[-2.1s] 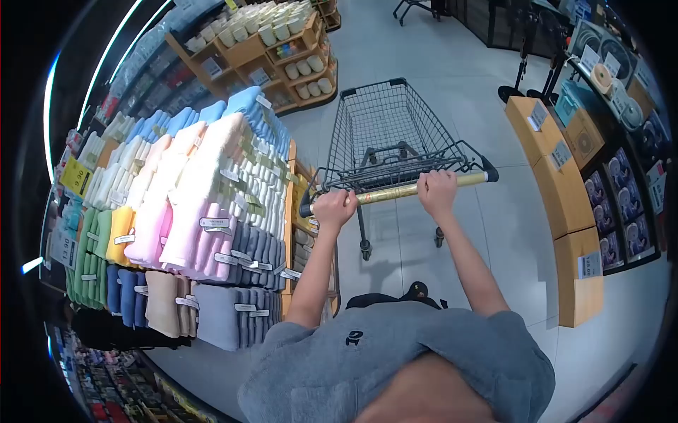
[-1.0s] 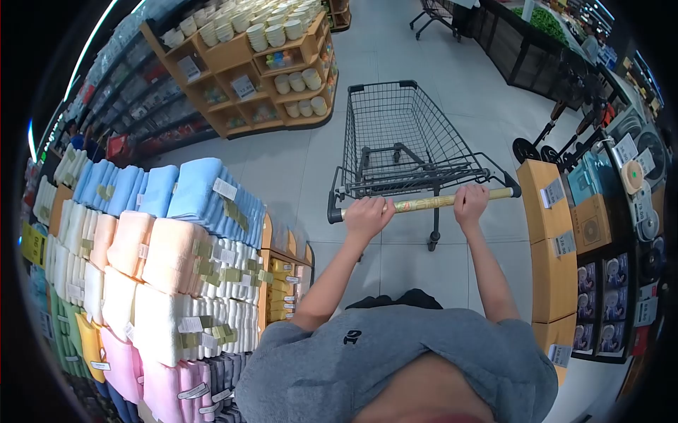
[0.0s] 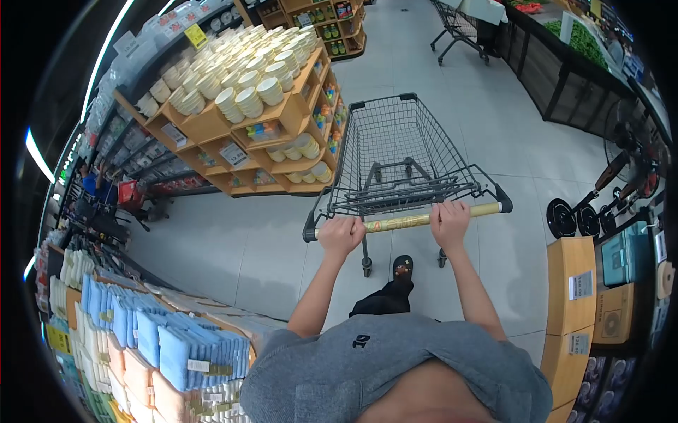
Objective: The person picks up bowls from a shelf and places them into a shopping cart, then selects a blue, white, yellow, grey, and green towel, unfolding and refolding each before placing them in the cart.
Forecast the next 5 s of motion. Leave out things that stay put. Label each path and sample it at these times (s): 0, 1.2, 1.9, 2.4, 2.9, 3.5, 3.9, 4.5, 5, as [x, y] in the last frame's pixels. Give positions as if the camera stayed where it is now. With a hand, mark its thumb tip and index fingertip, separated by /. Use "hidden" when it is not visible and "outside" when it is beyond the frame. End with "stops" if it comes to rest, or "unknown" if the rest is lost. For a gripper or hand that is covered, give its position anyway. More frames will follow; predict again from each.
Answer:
wire shopping cart: [396, 159] [402, 30] [407, 27] [389, 36] [390, 35] [386, 12] [369, 12] [364, 19] [369, 18]
left hand: [356, 219]/[353, 226] [383, 66]/[380, 68] [400, 62]/[392, 49] [389, 59]/[386, 64] [387, 55]/[386, 58] [367, 36]/[367, 35] [362, 37]/[360, 34] [356, 46]/[358, 47] [350, 33]/[352, 35]
right hand: [435, 207]/[438, 213] [430, 54]/[433, 58] [434, 45]/[434, 47] [433, 51]/[437, 56] [428, 57]/[435, 61] [386, 34]/[391, 38] [362, 33]/[368, 37] [373, 26]/[377, 28] [378, 20]/[380, 23]

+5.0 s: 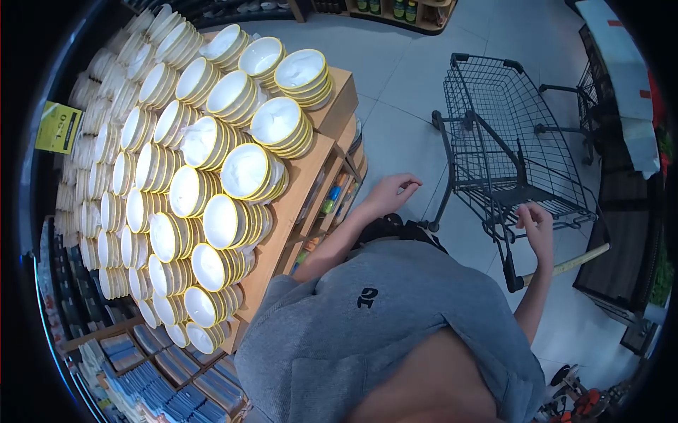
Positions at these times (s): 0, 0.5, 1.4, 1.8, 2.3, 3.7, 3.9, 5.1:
wire shopping cart: [509, 153] [513, 150] [504, 160] [498, 172] [491, 168] [503, 175] stops
left hand: [417, 186]/[419, 183] [378, 139]/[385, 140] [449, 124]/[447, 121] [434, 136]/[432, 136] [424, 130]/[419, 135] [297, 98]/[315, 91] stops
right hand: [520, 206]/[519, 215] [492, 151]/[499, 150] [506, 189]/[499, 203] [508, 206]/[500, 219] [497, 199]/[494, 213] [312, 57]/[304, 67] [314, 62]/[307, 71] [320, 58]/[313, 66]

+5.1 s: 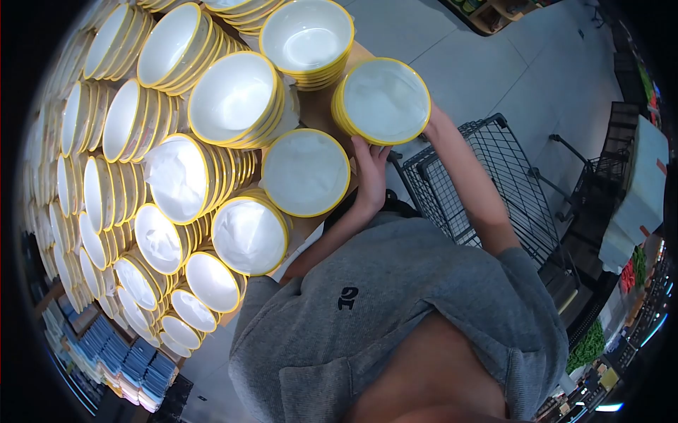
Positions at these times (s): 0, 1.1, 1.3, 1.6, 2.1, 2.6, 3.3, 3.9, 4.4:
stack of yellow-rimmed white bowls: [382, 102] [507, 255] [499, 258] [488, 252] [465, 250] [459, 248] [465, 245] stops
left hand: [349, 137]/[362, 115] [518, 258]/[502, 234] [503, 259]/[493, 233] [495, 255]/[486, 229] [477, 249]/[463, 227] [470, 246]/[460, 227] [475, 242]/[461, 225] [478, 208]/[477, 200] [464, 196]/[458, 192]
right hand: [392, 72]/[373, 74] [512, 254]/[506, 245] [508, 257]/[503, 248] [495, 249]/[491, 241] [470, 253]/[465, 244] [463, 252]/[460, 243] [471, 249]/[465, 243] [482, 238]/[482, 238] [479, 234]/[475, 235]

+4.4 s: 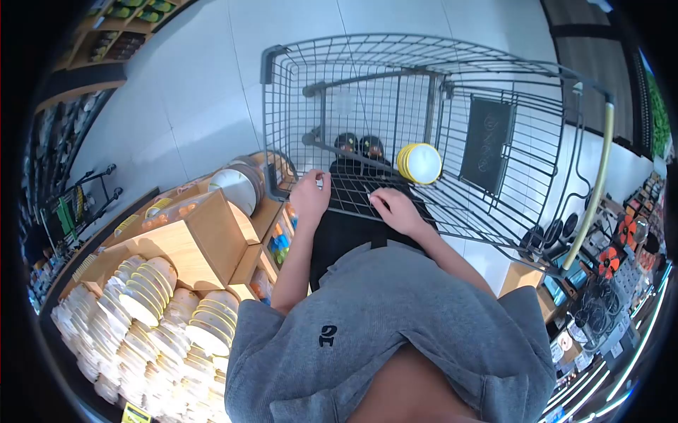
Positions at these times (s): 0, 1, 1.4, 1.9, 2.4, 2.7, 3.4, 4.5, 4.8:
stack of yellow-rimmed white bowls: [214, 321] [214, 321] [214, 321] [214, 321] [214, 321] [207, 320] [215, 330] [375, 334] [416, 314]
left hand: [326, 174]/[321, 175] [333, 259]/[326, 254] [298, 285]/[283, 280] [277, 327]/[266, 311] [260, 344]/[248, 324] [248, 325]/[244, 305] [229, 348]/[224, 322] [369, 340]/[352, 313] [401, 321]/[390, 289]
right hand: [374, 200]/[375, 200] [404, 243]/[405, 237] [401, 242]/[403, 235] [303, 287]/[305, 270] [210, 345]/[212, 316] [181, 326]/[190, 316] [193, 324]/[198, 328] [404, 337]/[385, 329] [450, 318]/[436, 307]

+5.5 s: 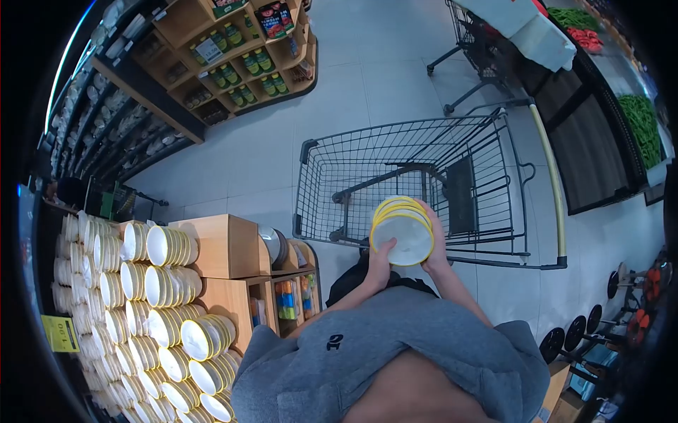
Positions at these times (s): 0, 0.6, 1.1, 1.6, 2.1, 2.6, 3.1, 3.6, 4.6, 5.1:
stack of yellow-rimmed white bowls: [402, 231] [380, 203] [402, 194] [415, 197] stops
left hand: [390, 239]/[390, 228] [371, 208]/[373, 207] [394, 196]/[394, 196] [407, 193]/[402, 189] [410, 192]/[400, 188] [406, 190]/[401, 182] stops
right hand: [429, 212]/[416, 201] [400, 189]/[392, 187] [418, 180]/[411, 182] [430, 187]/[424, 189] [432, 192]/[427, 193] [434, 179]/[424, 180] [430, 179]/[423, 183] [430, 181]/[424, 185] stops

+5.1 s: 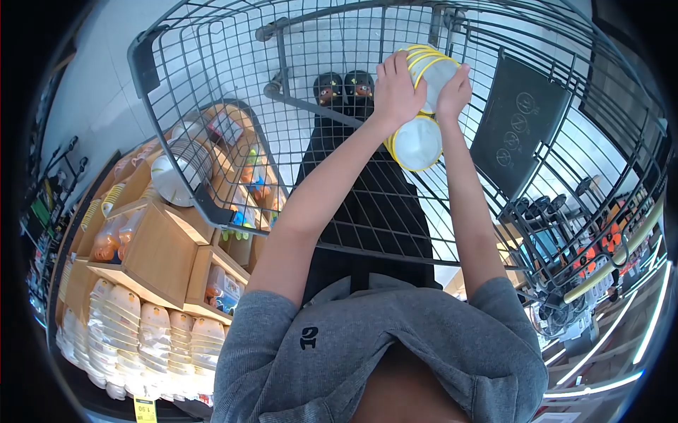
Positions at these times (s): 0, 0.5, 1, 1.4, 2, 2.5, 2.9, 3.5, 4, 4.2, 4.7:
wire shopping cart: [392, 122] [392, 122] [392, 122] [406, 124] [421, 118] [437, 90] [448, 77] [439, 98] [422, 126] [419, 133] [442, 208]
stack of yellow-rimmed white bowls: [429, 78] [427, 77] [417, 70] stops
left hand: [421, 79]/[406, 53] [431, 84]/[405, 52] [348, 213]/[347, 192] [343, 219]/[344, 202] [349, 231]/[355, 217] [347, 234]/[340, 225] [328, 234]/[320, 224] [338, 263]/[334, 249] [355, 291]/[353, 274] [362, 289]/[359, 275] [395, 327]/[391, 316]
right hand: [466, 65]/[447, 74] [467, 69]/[460, 65] [349, 238]/[352, 204] [336, 238]/[342, 206] [343, 238]/[355, 215] [335, 248]/[354, 233] [391, 242]/[407, 229] [470, 283]/[473, 271] [470, 282]/[477, 268] [470, 279]/[476, 265] [475, 324]/[482, 309]

